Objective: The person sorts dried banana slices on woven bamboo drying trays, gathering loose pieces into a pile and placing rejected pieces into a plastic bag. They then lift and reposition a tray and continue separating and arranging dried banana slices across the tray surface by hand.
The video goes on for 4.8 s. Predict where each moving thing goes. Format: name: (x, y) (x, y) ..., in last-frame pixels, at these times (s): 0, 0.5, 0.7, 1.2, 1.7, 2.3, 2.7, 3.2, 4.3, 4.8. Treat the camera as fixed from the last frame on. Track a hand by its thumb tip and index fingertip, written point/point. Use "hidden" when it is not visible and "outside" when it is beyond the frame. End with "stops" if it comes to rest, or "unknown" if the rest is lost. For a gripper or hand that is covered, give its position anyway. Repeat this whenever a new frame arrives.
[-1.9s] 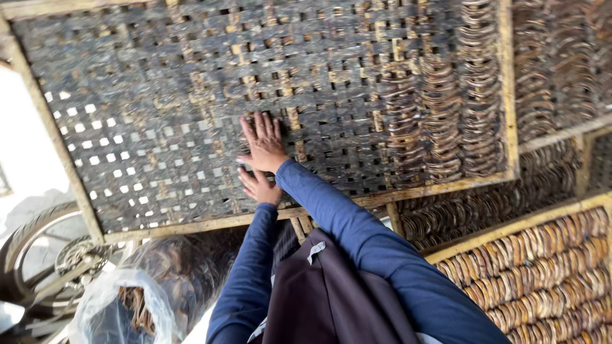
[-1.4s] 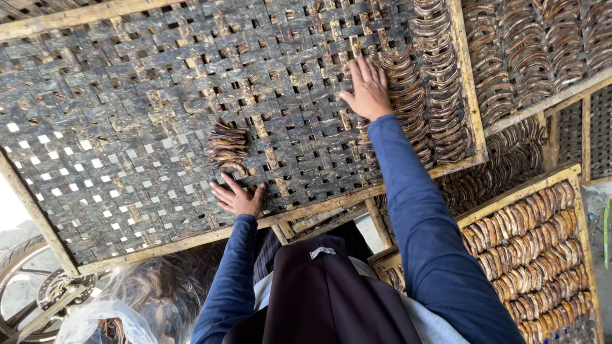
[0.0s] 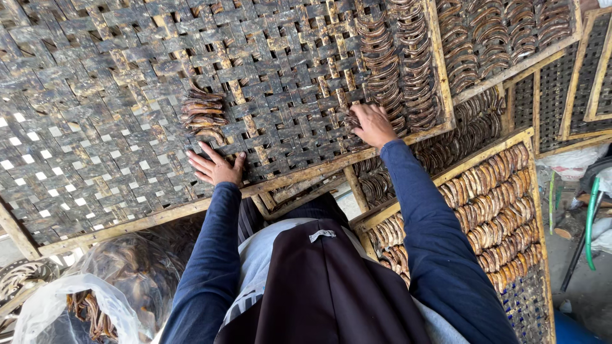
small handful of dark banana slices: (356, 120) (357, 140) (357, 143) (368, 144) (306, 87) (213, 86) stops
bunch of brown dried banana slices: (382, 72) (382, 72) (382, 72) (382, 72) (382, 72) (382, 72) (382, 72) (378, 64) (386, 98) (386, 105)
left hand: (248, 147)/(195, 136) (249, 146)/(197, 135) (250, 146)/(198, 134) (252, 145)/(199, 133) (254, 144)/(203, 133) (249, 152)/(198, 141) (244, 158)/(193, 147) stops
right hand: (351, 130)/(350, 106) (359, 151)/(356, 129) (358, 156)/(358, 131) (363, 151)/(359, 140) (297, 87)/(303, 72) (182, 99)/(189, 59) (337, 40)/(343, 13) (358, 54)/(365, 31) (381, 83)/(376, 64) (387, 82)/(377, 73)

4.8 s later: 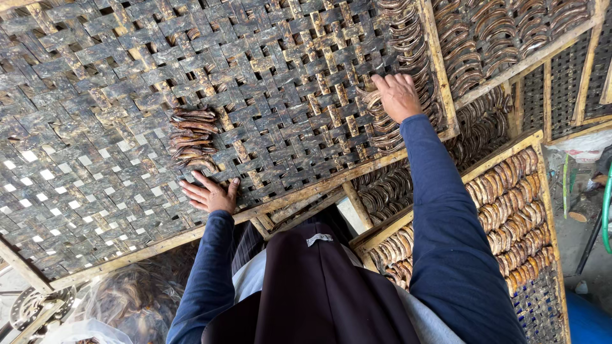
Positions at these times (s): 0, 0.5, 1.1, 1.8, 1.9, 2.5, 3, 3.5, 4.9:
bunch of brown dried banana slices: (382, 117) (381, 122) (386, 130) (385, 134) (384, 135) (379, 144) (377, 147) (271, 93) (105, 323)
left hand: (240, 172)/(187, 166) (241, 170)/(188, 164) (242, 169)/(188, 162) (241, 168)/(188, 161) (242, 168)/(188, 161) (242, 165)/(189, 159) (245, 163)/(190, 155) (249, 160)/(197, 154) (132, 302)/(122, 305)
right hand: (384, 86)/(373, 77) (384, 107)/(379, 95) (397, 124)/(385, 121) (394, 123)/(387, 115) (394, 134)/(388, 117) (384, 156)/(390, 121) (394, 148)/(390, 135) (277, 97)/(278, 75) (261, 161)/(255, 155)

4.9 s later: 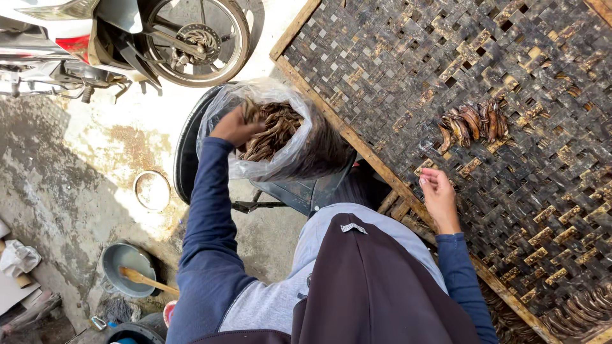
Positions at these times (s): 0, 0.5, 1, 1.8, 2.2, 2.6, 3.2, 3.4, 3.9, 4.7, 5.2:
bunch of brown dried banana slices: (251, 112) (287, 120) (275, 117) hidden hidden hidden hidden hidden hidden hidden hidden
bunch of curved dried banana slices: (581, 313) (581, 313) (581, 313) (581, 313) (581, 313) (581, 313) outside outside (580, 259) (515, 288) (496, 295)
left hand: (267, 124)/(256, 116) (303, 128)/(282, 105) (289, 131)/(283, 108) (274, 79)/(269, 64) (415, 213)/(466, 184) (416, 197)/(445, 179) (410, 207)/(433, 183) (396, 208)/(433, 182) (398, 214)/(443, 178) (405, 211)/(451, 174) (406, 209)/(453, 173)
right hand: (423, 179)/(425, 171) (418, 189)/(420, 179) (320, 156)/(331, 150) (498, 210)/(504, 208) (595, 215)/outside outside outside outside (588, 243)/(611, 238) (527, 295)/(551, 279) (495, 305)/(520, 295)

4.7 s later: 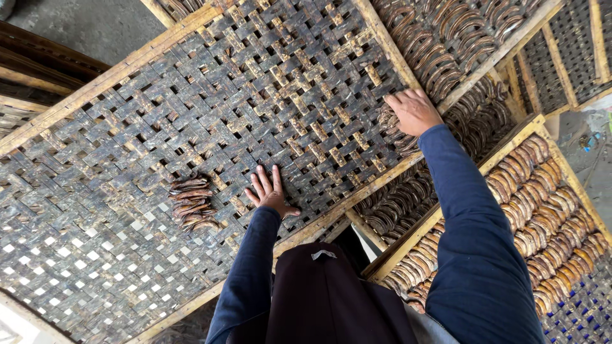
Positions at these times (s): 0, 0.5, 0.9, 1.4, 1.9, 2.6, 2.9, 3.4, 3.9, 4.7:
bunch of curved dried banana slices: (395, 124) (403, 137) (409, 137) (394, 137) (325, 158) (350, 153) (374, 141) (357, 130) (200, 264) (167, 335)
left hand: (301, 214)/(273, 165) (300, 212)/(272, 162) (300, 209)/(273, 159) (289, 189)/(276, 164) (313, 166)/(316, 159) (309, 206)/(305, 192) (262, 229)/(259, 219) (267, 225)/(263, 213) (234, 246)/(204, 229) (192, 324)/(169, 342)
right hand: (401, 121)/(388, 96) (407, 149)/(402, 124) (416, 159)/(409, 141) (400, 143)/(396, 133) (314, 170)/(314, 161) (342, 163)/(349, 150) (366, 149)/(385, 136) (350, 142)/(358, 128) (210, 249)/(196, 231) (223, 272)/(213, 266)

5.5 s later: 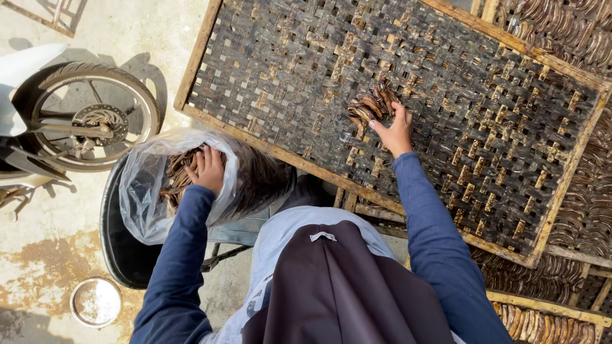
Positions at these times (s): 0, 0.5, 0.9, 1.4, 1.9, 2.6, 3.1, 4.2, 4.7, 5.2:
pile of reddish dried banana slices: (373, 108) (367, 108) (367, 108) (362, 109) (415, 151) (459, 313) outside outside hidden hidden
left hand: (224, 166)/(215, 143) (208, 183)/(194, 163) (203, 167)/(196, 153) (294, 162)/(298, 150) (343, 171)/(346, 165) (333, 180)/(342, 167) (336, 170)/(342, 157) (331, 180)/(339, 172) (324, 180)/(319, 165) (278, 140)/(279, 140)
right hand: (370, 120)/(395, 99) (348, 133)/(368, 82) (358, 127)/(367, 94) (356, 121)/(361, 100) (400, 162)/(407, 144) (418, 297)/(442, 285) outside outside unknown

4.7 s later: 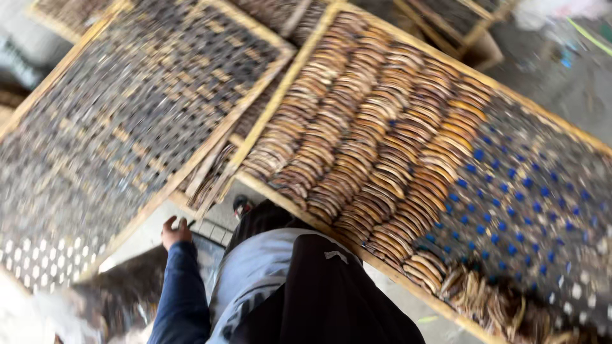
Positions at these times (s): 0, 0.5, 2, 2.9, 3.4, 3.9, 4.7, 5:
woven bamboo drying tray: (120, 139) (120, 139) (132, 123) (30, 116) outside outside outside outside
left hand: (184, 210)/(171, 209) (141, 237)/(153, 234) (150, 237)/(171, 223) (148, 212)/(168, 190) (70, 223)/(107, 195) (87, 240)/(114, 209) (57, 217)/(79, 189) (35, 209)/(65, 195)

